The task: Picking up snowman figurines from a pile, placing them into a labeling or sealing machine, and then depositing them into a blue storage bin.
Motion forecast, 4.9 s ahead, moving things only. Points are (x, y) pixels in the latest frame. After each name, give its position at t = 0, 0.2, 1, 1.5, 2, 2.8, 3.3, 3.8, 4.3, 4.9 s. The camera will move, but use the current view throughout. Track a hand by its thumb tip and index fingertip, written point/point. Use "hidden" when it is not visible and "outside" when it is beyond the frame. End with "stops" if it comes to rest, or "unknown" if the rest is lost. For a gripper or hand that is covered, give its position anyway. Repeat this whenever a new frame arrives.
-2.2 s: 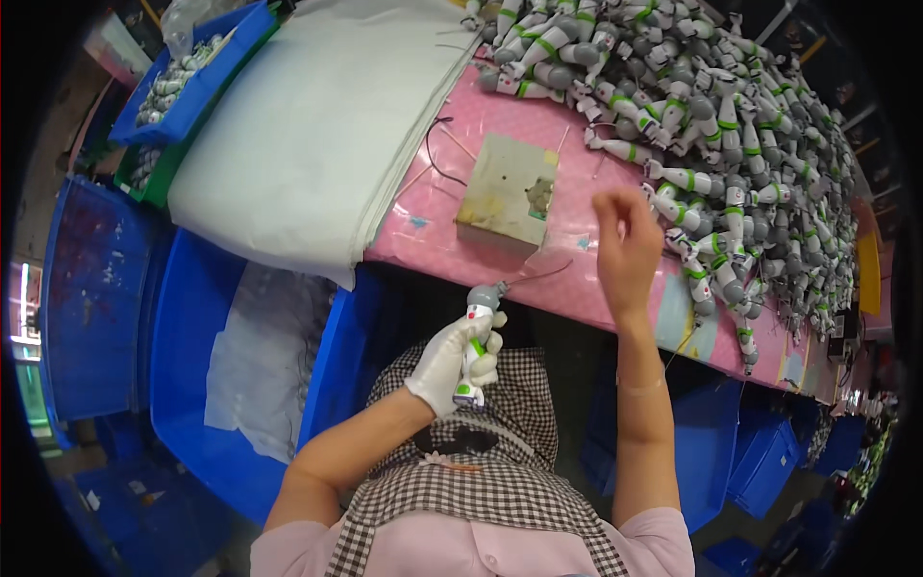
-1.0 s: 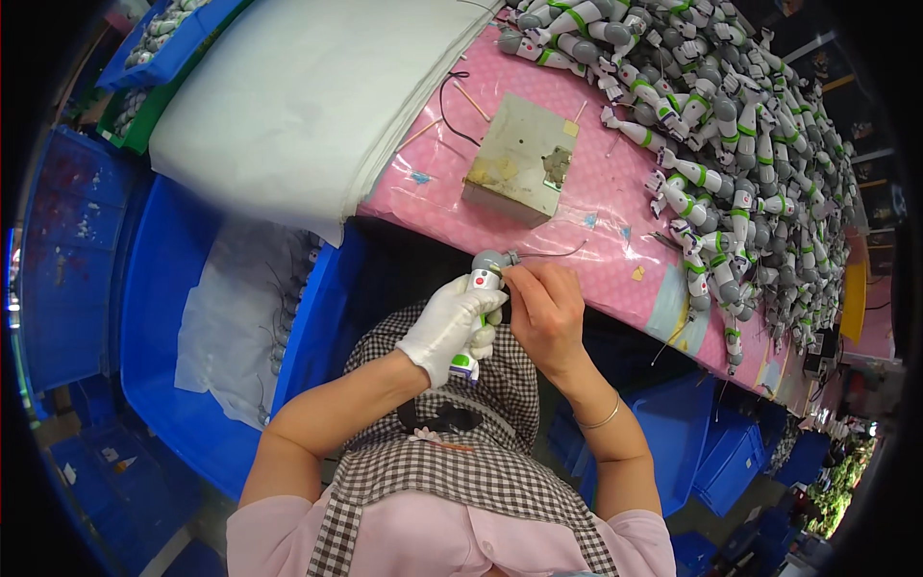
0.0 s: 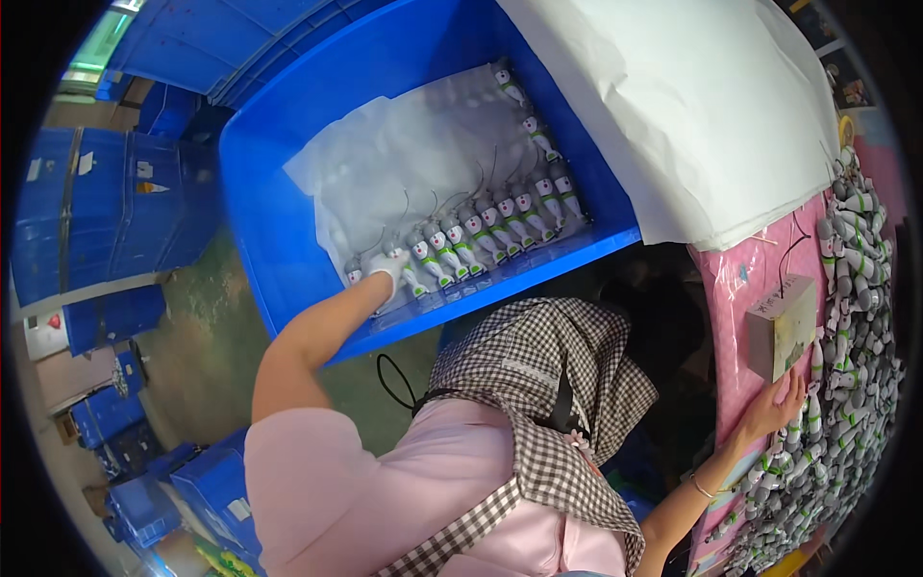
white and green figurine with grey ball end: hidden hidden (858, 316) (800, 370) (749, 376) (719, 415) (756, 371) stops
thin wooden stick: hidden hidden hidden (816, 439) (816, 439) (816, 439) hidden hidden hidden (802, 402)
left hand: (405, 248)/(401, 252) (420, 275)/(431, 249) (680, 199)/(674, 182) (824, 344)/(823, 333) (787, 323)/(780, 363) (747, 407)/(732, 409) (782, 365)/(774, 361) (782, 369)/(772, 362) (784, 372)/(776, 368) (775, 376)/(767, 358)
right hand: (785, 378)/(796, 372) (781, 392)/(787, 387) (837, 327)/(852, 325) (755, 420)/(775, 401) (793, 394)/(796, 370) (782, 377)/(775, 369) (783, 358)/(772, 360) (781, 357)/(771, 366) (782, 357)/(774, 362) (786, 382)/(787, 379)

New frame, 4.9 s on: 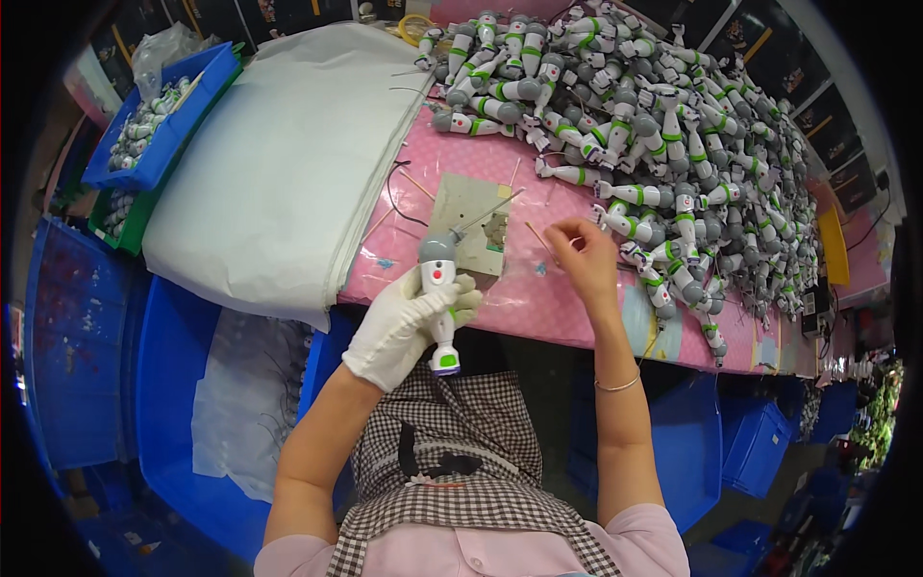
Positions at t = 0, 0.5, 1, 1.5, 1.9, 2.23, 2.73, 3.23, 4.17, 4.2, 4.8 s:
white and green figurine with grey ball end: (440, 306) (441, 347) (445, 343) (446, 343) (447, 341) (309, 367) (312, 488) hidden hidden hidden hidden
white and green figurine with grey ball end: (574, 175) (574, 175) (574, 175) (574, 175) (574, 175) (574, 175) (570, 140) (549, 176) (308, 312) (307, 317) (307, 336)
thin wooden stick: (538, 237) (469, 328) (461, 317) (461, 321) (475, 315) (524, 231) hidden hidden (540, 238) stops
left hand: (452, 283)/(458, 272) (470, 352)/(459, 341) (472, 350)/(462, 336) (473, 350)/(461, 334) (473, 353)/(463, 332) (298, 348)/(314, 344) (299, 479)/(299, 485) (290, 438)/(282, 444) (269, 285)/(319, 261) (263, 289)/(313, 262) (252, 302)/(303, 286)
right hand: (554, 228)/(556, 223) (497, 327)/(495, 319) (480, 330)/(470, 317) (479, 332)/(471, 323) (505, 317)/(499, 308) (539, 212)/(543, 203) (589, 137)/(589, 125) (554, 215)/(559, 211) (661, 442)/(656, 438) (665, 440)/(661, 437) (714, 423)/(711, 418)

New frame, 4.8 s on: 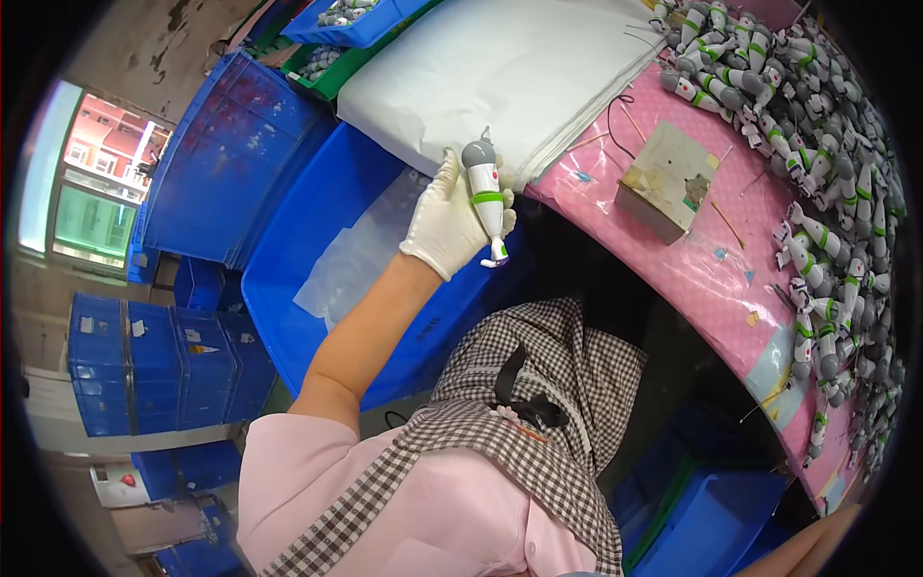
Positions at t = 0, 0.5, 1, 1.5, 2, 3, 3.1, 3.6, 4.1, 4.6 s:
white and green figurine with grey ball end: (486, 198) (492, 195) (550, 238) (602, 298) (649, 229) (542, 197) (536, 197) (527, 199) (578, 232) (583, 252)
thin wooden stick: (727, 225) (727, 225) (727, 225) (727, 225) (727, 225) (727, 225) (727, 225) (727, 225) (738, 220) (608, 231)
left hand: (444, 150)/(499, 158) (454, 145)/(499, 157) (523, 182)/(585, 190) (629, 272)/(638, 285) (670, 200)/(672, 214) (517, 153)/(574, 150) (513, 153)/(570, 148) (497, 155)/(555, 154) (558, 195)/(589, 239) (567, 211)/(595, 242)
right hand: (789, 497)/(790, 490) (809, 506)/(815, 496) (751, 284)/(725, 266) (724, 232)/(707, 225) (702, 209)/(691, 224) (734, 246)/(722, 240) (736, 247)/(724, 240) (740, 265)/(733, 255) (734, 224)/(740, 225) (614, 241)/(612, 232)

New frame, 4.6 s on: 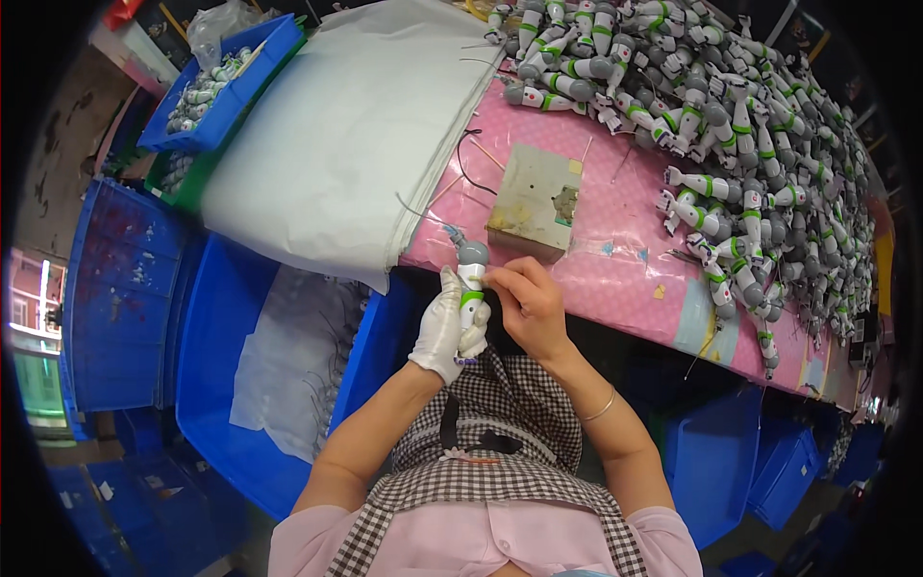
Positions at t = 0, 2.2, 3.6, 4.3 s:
white and green figurine with grey ball end: (542, 98) hidden (470, 206) (416, 268)
thin wooden stick: (487, 277) hidden hidden (583, 247)
left hand: (442, 268)/(479, 286) (352, 437)/(354, 437) (324, 375)/(332, 384) (365, 250)/(393, 222)
right hand: (496, 280)/(491, 274) (631, 217)/(632, 205) (501, 234)/(485, 205) (438, 347)/(434, 303)

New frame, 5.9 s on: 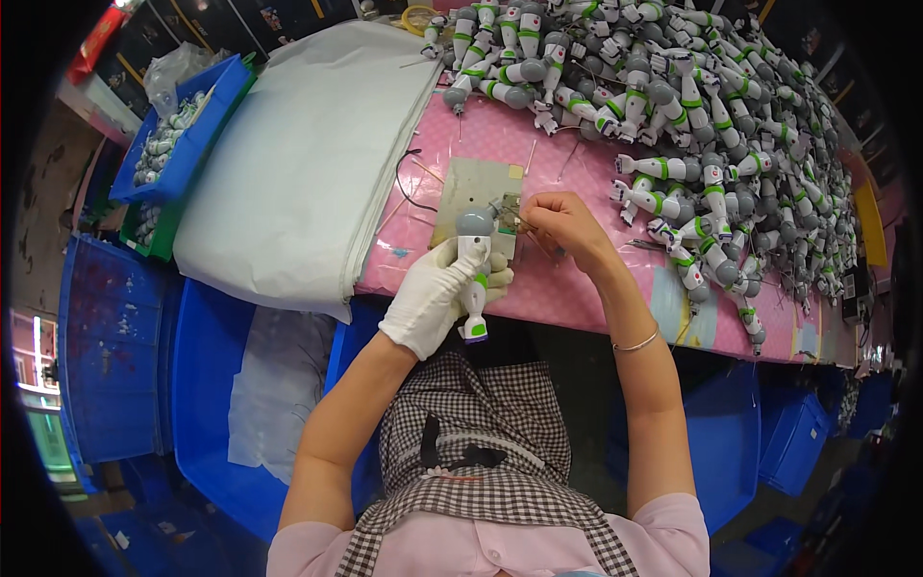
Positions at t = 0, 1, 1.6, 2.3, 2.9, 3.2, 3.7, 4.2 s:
white and green figurine with grey ball end: (475, 274) (249, 443) (342, 500) (341, 498) (339, 496) (333, 495) (323, 492) (313, 489)
left hand: (480, 239)/(493, 244) (253, 419)/(254, 425) (342, 477)/(345, 477) (347, 482)/(342, 492) (330, 468)/(321, 468) (341, 470)/(317, 464) (355, 466)/(336, 450) (363, 441)/(353, 427)
right hand: (527, 216)/(528, 233) (625, 227)/(621, 214) (615, 224)/(614, 216) (616, 226)/(615, 218) stops

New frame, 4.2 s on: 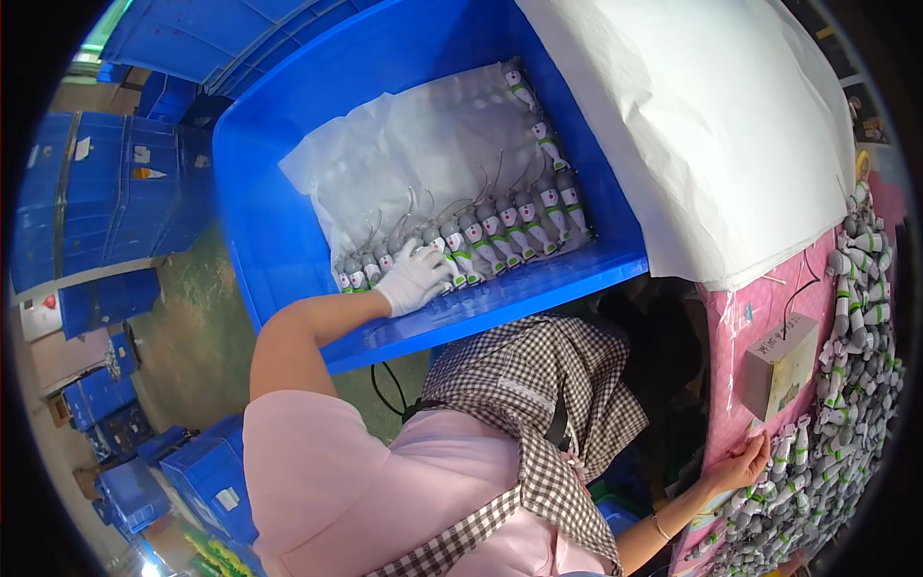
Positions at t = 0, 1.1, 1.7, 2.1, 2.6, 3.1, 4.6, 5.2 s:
white and green figurine with grey ball end: hidden (857, 321) (858, 340) (822, 440) (802, 387) (785, 372) (778, 369) (767, 384)
thin wooden stick: hidden (766, 428) (766, 428) (766, 428) (766, 428) (772, 416) (775, 396) (771, 409)
left hand: (444, 288)/(450, 268) (488, 252)/(493, 227) (530, 106)/(531, 104) (827, 420)/(852, 419) (825, 353)/(820, 352) (800, 365)/(803, 348) (776, 367)/(776, 346) (804, 339)/(803, 372)
right hand: (763, 438)/(766, 430) (751, 439)/(754, 434) (850, 345)/(860, 332) (831, 447)/(824, 415) (748, 439)/(779, 408) (753, 416)/(765, 407) (767, 401)/(772, 399) (777, 417)/(779, 406)

